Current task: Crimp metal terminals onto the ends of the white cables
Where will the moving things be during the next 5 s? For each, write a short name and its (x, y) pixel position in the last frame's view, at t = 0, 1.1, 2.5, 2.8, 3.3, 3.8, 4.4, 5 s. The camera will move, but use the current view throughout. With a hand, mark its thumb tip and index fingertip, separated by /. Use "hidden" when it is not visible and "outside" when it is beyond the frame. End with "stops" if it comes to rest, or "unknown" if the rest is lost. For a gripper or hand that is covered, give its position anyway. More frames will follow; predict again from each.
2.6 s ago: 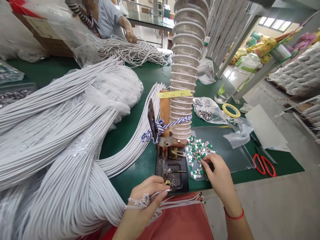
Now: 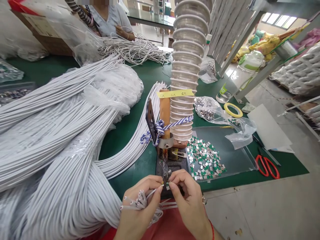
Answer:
bunch of white cables: (142, 200) (142, 203) (146, 201) (145, 200) (144, 199) (143, 197) (139, 201) (141, 226)
small green and metal connector: (167, 186) (166, 185) (167, 188) (168, 187) (168, 185) (167, 183) (161, 183) (169, 205)
left hand: (160, 185)/(165, 194) (159, 186)/(165, 195) (163, 188)/(165, 200) (164, 190)/(169, 197) (163, 186)/(165, 197) (161, 185)/(165, 192) (158, 186)/(160, 195) (163, 209)/(169, 217)
right hand: (173, 182)/(172, 190) (169, 185)/(172, 197) (171, 186)/(165, 180) (170, 187)/(166, 184) (177, 186)/(181, 189) (172, 183)/(171, 190) (173, 186)/(173, 192) (171, 207)/(170, 212)

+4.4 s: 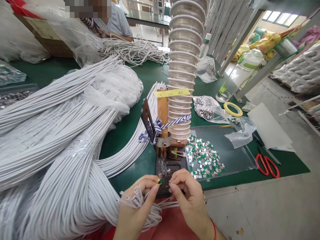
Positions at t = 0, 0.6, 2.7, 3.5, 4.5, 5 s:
bunch of white cables: (138, 199) (141, 224) (146, 229) (144, 208) (143, 207) (142, 205)
small green and metal connector: (160, 182) (168, 203) hidden hidden hidden hidden
small green and metal connector: hidden hidden hidden hidden (201, 157) (170, 192)
left hand: (157, 184)/(159, 193) (162, 207)/(168, 216) (170, 213)/(169, 228) (167, 198)/(170, 204) (167, 198)/(172, 200) (164, 194)/(167, 201)
right hand: (172, 184)/(172, 191) (170, 206)/(169, 210) (168, 219)/(170, 218) (175, 199)/(172, 208) (203, 158)/(200, 160) (172, 188)/(174, 189)

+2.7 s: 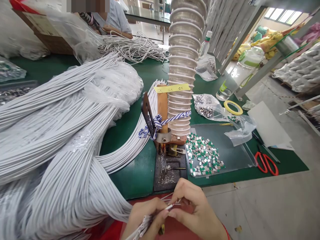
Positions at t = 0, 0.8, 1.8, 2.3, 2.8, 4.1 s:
bunch of white cables: (146, 223) (143, 203) (143, 203) (141, 201) (141, 198) (140, 195)
small green and metal connector: hidden hidden (200, 154) (169, 188) (167, 185) (165, 181)
left hand: (169, 208)/(168, 223) (166, 194)/(169, 199) (166, 194)/(171, 196) (163, 190)/(166, 196) (162, 187)/(166, 194) (159, 180)/(164, 191)
right hand: (167, 213)/(169, 212) (174, 194)/(171, 203) (202, 155)/(199, 157) (171, 184)/(173, 185) (169, 185)/(168, 186) (169, 181)/(170, 186)

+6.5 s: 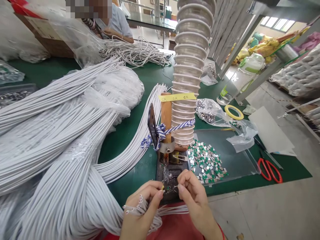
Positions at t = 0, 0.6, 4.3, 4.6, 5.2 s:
bunch of white cables: (141, 207) (139, 208) (145, 231) (142, 218) (142, 220)
left hand: (159, 191)/(161, 207) (160, 190)/(162, 204) (169, 211)/(170, 227) (170, 206)/(172, 215) (170, 210)/(173, 220)
right hand: (179, 185)/(180, 190) (171, 188)/(171, 194) (171, 218)/(172, 225) (175, 212)/(173, 223) (203, 182)/(198, 184)

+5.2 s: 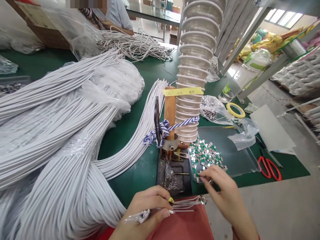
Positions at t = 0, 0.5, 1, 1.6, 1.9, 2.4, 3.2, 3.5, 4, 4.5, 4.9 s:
bunch of white cables: (143, 216) (144, 214) (143, 213) (146, 212) (146, 215) (145, 218) (145, 212) (145, 213) (144, 209) stops
small green and metal connector: hidden (206, 173) (170, 195) (170, 197) hidden hidden (170, 195) (171, 195) (169, 189) stops
left hand: (172, 206)/(174, 216) (170, 201)/(168, 215) (165, 196)/(169, 204) (167, 199)/(167, 211) (169, 202)/(168, 214) (171, 207)/(170, 217) (164, 195)/(167, 206) (164, 194)/(169, 206) (162, 188)/(166, 200) stops
right hand: (204, 179)/(199, 181) (207, 174)/(204, 177) (176, 195)/(171, 197) (174, 199)/(172, 207) (174, 203)/(171, 210) (177, 205)/(173, 213) (175, 197)/(172, 196) (180, 190)/(181, 197) (173, 187)/(175, 194) stops

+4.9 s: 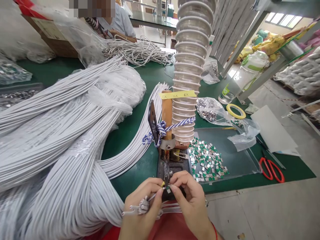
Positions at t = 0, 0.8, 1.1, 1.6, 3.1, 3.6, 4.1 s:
bunch of white cables: (143, 206) (145, 206) (146, 203) (148, 204) (143, 214) (136, 228) (142, 224)
small green and metal connector: (167, 189) (168, 188) (167, 188) (169, 188) (166, 195) hidden hidden
left hand: (161, 189)/(164, 200) (163, 189)/(167, 201) (162, 189)/(163, 204) (165, 190)/(171, 197) (161, 197)/(162, 210) unknown
right hand: (173, 185)/(174, 191) (171, 185)/(170, 190) (171, 188)/(165, 186) (172, 188)/(167, 187) (173, 200)/(174, 201) (195, 212)/(196, 220) outside

